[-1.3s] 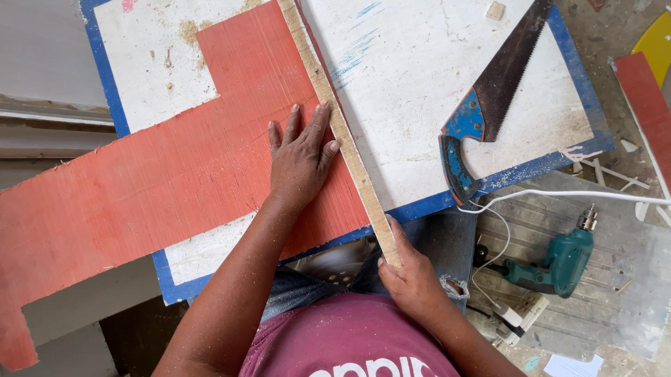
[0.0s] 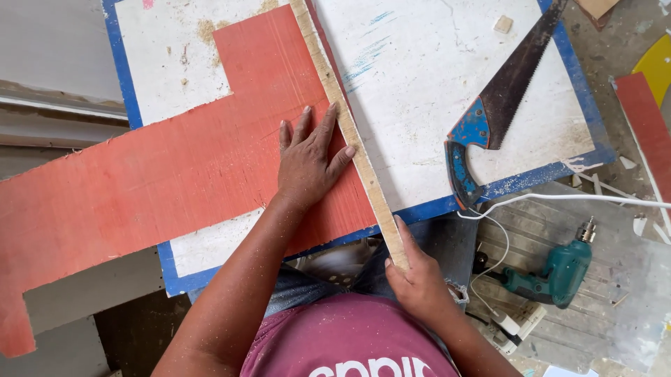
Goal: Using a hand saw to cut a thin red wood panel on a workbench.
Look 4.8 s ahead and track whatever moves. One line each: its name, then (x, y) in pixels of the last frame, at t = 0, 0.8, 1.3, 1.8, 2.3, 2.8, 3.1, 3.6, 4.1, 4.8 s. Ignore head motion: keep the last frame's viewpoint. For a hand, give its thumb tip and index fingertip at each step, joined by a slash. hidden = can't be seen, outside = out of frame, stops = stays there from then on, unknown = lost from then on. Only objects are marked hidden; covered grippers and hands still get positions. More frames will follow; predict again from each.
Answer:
long wooden strip: (349, 130) (378, 143) (349, 133) (351, 133) (350, 131) (351, 128) (350, 128) (350, 128) (351, 128) (355, 142)
left hand: (354, 147)/(333, 104) (320, 134)/(308, 102) (336, 138)/(322, 104) (343, 142)/(334, 108) (355, 150)/(338, 109) (356, 149)/(339, 107) unknown
right hand: (388, 263)/(396, 217) (421, 260)/(418, 210) (381, 261)/(394, 215) (383, 259)/(393, 216) (382, 259)/(392, 216) (382, 258)/(392, 216) (383, 258)/(392, 216) (382, 258)/(392, 216) (383, 259)/(393, 216) (404, 242)/(415, 205)

